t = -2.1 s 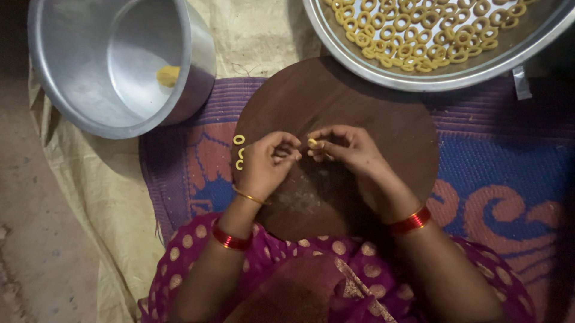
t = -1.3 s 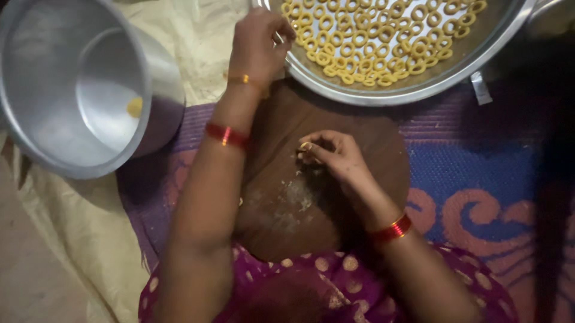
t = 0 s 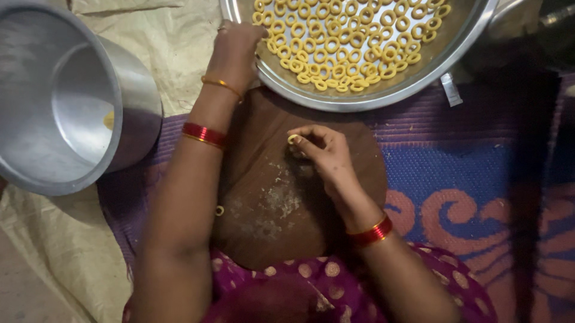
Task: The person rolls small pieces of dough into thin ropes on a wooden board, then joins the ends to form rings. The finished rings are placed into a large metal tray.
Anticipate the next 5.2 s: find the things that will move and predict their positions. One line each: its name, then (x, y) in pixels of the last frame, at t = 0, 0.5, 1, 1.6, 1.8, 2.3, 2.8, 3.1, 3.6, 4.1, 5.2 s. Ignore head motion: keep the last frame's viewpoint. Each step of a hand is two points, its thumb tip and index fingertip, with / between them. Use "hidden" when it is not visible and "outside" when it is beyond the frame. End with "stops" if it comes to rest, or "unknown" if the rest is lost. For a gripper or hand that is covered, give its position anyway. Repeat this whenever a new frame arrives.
yellow dough ring: (293, 139) (300, 129) hidden hidden hidden hidden hidden hidden hidden hidden hidden
yellow dough ring: (186, 177) (186, 177) (186, 177) (186, 177) (186, 177) (186, 177) (186, 177) (204, 175) (237, 172) (272, 169) hidden
yellow dough ring: (193, 189) (193, 189) (193, 189) (193, 189) (193, 189) (193, 189) (193, 189) (193, 189) (232, 179) (278, 167) (294, 145)
left hand: (252, 50)/(264, 34) (300, 132)/(294, 120) (269, 64)/(266, 56) (262, 57)/(264, 49) (266, 96)/(264, 87) (195, 155)/(188, 150) (186, 158)/(186, 158) (194, 171)/(191, 163) (198, 175)/(195, 168) (280, 162)/(276, 158) unknown
right hand: (294, 138)/(290, 134) (305, 132)/(306, 123) (311, 125)/(306, 120) (315, 123)/(308, 121) (312, 124)/(306, 123) (297, 134)/(294, 134) (301, 136)/(298, 134) (301, 134)/(298, 132) (295, 135)/(291, 134) (270, 160)/(262, 151) (300, 143)/(295, 135)

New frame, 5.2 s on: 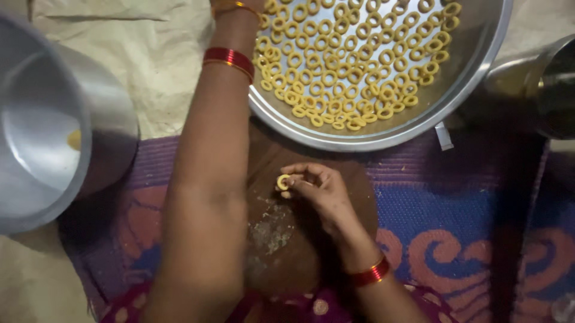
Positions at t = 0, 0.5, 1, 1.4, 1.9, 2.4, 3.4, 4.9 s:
yellow dough ring: (284, 182) (287, 175) (294, 169) outside hidden hidden hidden hidden
yellow dough ring: (182, 230) (182, 230) (182, 230) (182, 230) (182, 230) (182, 230) (182, 230) (276, 130)
yellow dough ring: (193, 239) (193, 239) (193, 239) (193, 239) (193, 239) (193, 239) (193, 239) (330, 146)
right hand: (290, 180)/(285, 170) (292, 174)/(286, 163) (298, 172)/(300, 154) (301, 162)/(297, 159) (300, 158)/(297, 154) (301, 154)/(298, 153) (201, 253)/(187, 237) (328, 157)/(334, 146)

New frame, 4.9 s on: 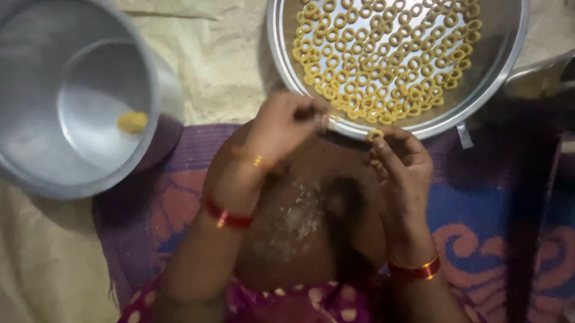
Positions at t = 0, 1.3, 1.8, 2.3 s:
yellow dough ring: (375, 135) (370, 139) (378, 134) (387, 124)
left hand: (324, 122)/(325, 111) (343, 8)/(340, 10) (368, 3)/(358, 3) (393, 109)/(397, 102)
right hand: (378, 143)/(383, 133) (382, 137)/(384, 129) (393, 134)/(399, 124) (406, 129)/(413, 119)

